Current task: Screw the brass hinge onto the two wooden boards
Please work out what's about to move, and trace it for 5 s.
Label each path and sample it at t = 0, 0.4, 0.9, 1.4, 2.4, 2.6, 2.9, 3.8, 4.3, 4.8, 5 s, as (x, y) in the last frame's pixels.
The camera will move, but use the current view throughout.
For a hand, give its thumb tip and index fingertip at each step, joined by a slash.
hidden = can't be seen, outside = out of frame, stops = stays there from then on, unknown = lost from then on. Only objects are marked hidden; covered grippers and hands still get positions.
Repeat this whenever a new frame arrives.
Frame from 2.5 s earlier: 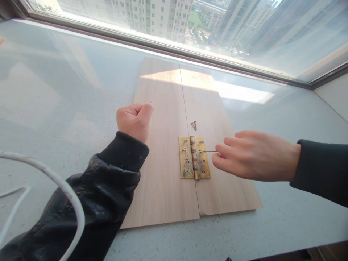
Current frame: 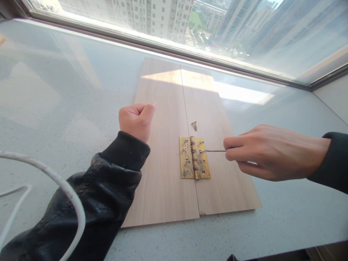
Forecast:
black-handled screwdriver: (223, 151) (221, 152) (217, 151) (220, 150) (211, 151) (212, 151) (207, 151) (206, 151) (221, 151) (209, 151) (207, 152)
right hand: (238, 156)/(246, 163) (234, 154)/(244, 163) (224, 154)/(240, 160) (219, 154)/(239, 156) (213, 150)/(226, 153) (222, 150)/(228, 157) (226, 152)/(227, 162) (223, 149)/(226, 159) (217, 152)/(224, 157) (218, 148)/(224, 156) (209, 150)/(222, 157)

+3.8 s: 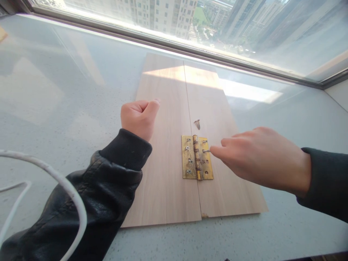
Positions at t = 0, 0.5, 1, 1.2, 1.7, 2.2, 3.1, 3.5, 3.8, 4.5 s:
black-handled screwdriver: (209, 151) (225, 152) (212, 150) (211, 151) (210, 151) (211, 151) (207, 122) (239, 137) (237, 156) (226, 162)
metal screw: (196, 125) (196, 125) (196, 125) (196, 125) (196, 125) (196, 125) (215, 136) (225, 142) (218, 158) (209, 161)
metal screw: (199, 124) (199, 124) (199, 124) (199, 124) (199, 124) (199, 124) (218, 137) (228, 144) hidden hidden
right hand: (228, 149)/(230, 160) (221, 152)/(229, 157) (223, 148)/(229, 157) (212, 150)/(227, 157) (223, 148)/(230, 156) (213, 151)/(230, 153) (202, 125)/(205, 124) (224, 134)/(221, 133) (221, 155)/(224, 156) (213, 160)/(214, 162)

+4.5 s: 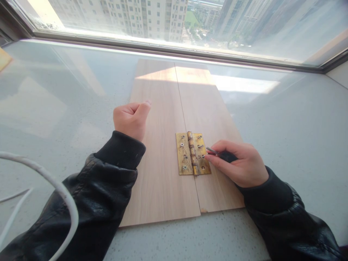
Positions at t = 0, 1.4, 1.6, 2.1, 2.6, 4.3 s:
black-handled screwdriver: (221, 154) (223, 155) (232, 154) (235, 148) (248, 134) (244, 150)
right hand: (207, 154)/(210, 156) (205, 156)/(209, 158) (212, 155)/(212, 147) (221, 151)/(220, 143) (235, 143)/(244, 128) (238, 152)/(262, 129)

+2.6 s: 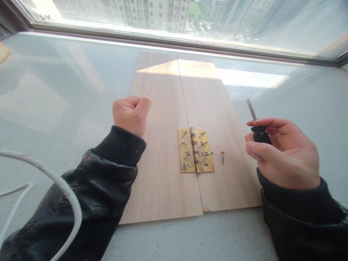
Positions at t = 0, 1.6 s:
black-handled screwdriver: (258, 130) (255, 147)
right hand: (243, 139)/(253, 124) (247, 150)/(278, 123)

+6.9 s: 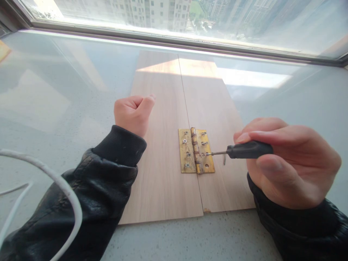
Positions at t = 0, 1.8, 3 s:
right hand: (257, 155)/(266, 133) (262, 156)/(242, 141) (268, 158)/(252, 141)

